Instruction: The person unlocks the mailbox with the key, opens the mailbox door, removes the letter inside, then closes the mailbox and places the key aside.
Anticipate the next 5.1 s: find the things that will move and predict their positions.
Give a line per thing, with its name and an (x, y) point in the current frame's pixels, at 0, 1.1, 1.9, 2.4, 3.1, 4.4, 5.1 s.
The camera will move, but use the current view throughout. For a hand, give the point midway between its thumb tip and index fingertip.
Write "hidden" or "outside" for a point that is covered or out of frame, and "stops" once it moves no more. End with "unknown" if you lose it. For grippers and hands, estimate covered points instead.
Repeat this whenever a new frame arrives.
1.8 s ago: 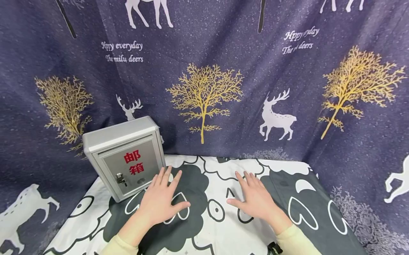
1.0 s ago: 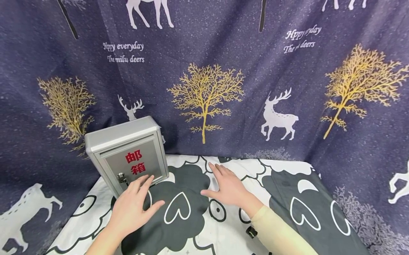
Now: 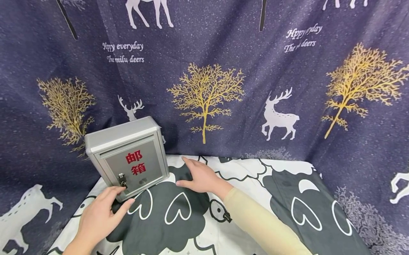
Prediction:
silver metal mailbox: (128, 159) (128, 159) (128, 159) (128, 159) (128, 159) (153, 157) (178, 155)
left hand: (128, 195) (104, 176) (104, 172) (103, 173) (102, 176) (126, 169) (151, 164)
right hand: (178, 170) (163, 158) (159, 153) (159, 151) (161, 149) (183, 152) (208, 155)

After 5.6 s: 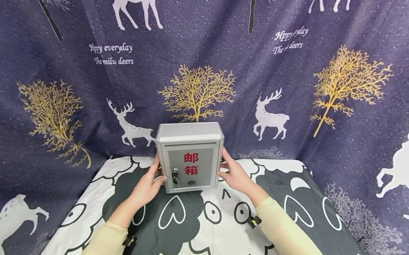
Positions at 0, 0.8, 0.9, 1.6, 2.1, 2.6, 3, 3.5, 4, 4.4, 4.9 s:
silver metal mailbox: (190, 157) (208, 157) stops
left hand: (161, 165) (178, 163) stops
right hand: (218, 159) (235, 162) (236, 162) (238, 163) (237, 163) (240, 159) (239, 159) (226, 166) (214, 174) (205, 175) (196, 175)

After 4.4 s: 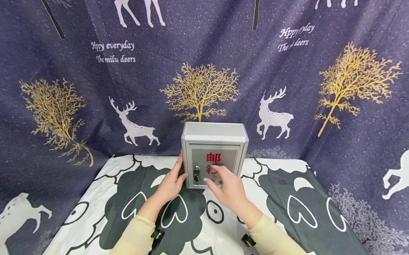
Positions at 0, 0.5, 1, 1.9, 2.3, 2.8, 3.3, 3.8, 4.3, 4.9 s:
bunch of black-headed keys: (196, 174) (196, 174) (196, 174) (198, 173) (198, 174) (199, 174) (197, 179) (196, 180) (196, 181) (196, 183)
right hand: (207, 174) (198, 175) (195, 175) (195, 174) (195, 174) (194, 173) (193, 174) (193, 174) (193, 175) (193, 178)

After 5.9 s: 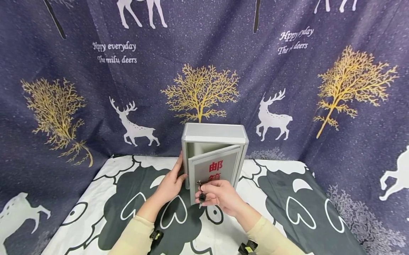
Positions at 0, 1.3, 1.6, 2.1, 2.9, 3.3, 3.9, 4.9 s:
bunch of black-headed keys: (202, 195) (219, 210) (223, 211) (229, 214) (243, 216) (248, 216) (252, 217) (253, 217)
right hand: (198, 191) (216, 207) (220, 209) (226, 211) (240, 215) (248, 214) (250, 214) (252, 214)

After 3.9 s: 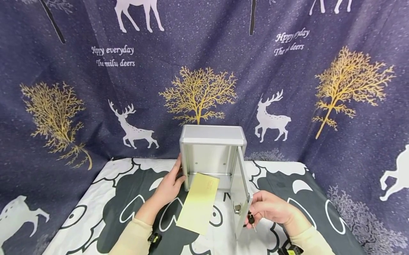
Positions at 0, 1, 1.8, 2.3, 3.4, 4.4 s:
yellow envelope: (197, 203) (197, 203) (197, 203) (197, 203) (198, 204) (207, 204)
left hand: (182, 165) (173, 158) (200, 182) (196, 190) (198, 198) (197, 200)

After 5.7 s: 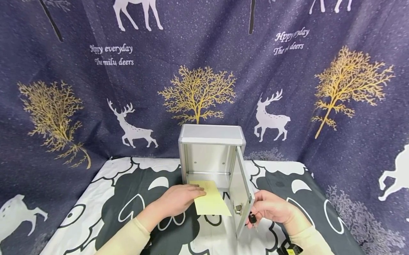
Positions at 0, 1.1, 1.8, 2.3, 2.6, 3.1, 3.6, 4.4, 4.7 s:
yellow envelope: (208, 198) (203, 190) (185, 183) (166, 180) (157, 180) (148, 181) (141, 185) (139, 188) (139, 190)
left hand: (199, 196) (197, 190) (179, 184) (159, 183) (149, 183) (140, 182) (133, 185) (130, 188) (129, 189)

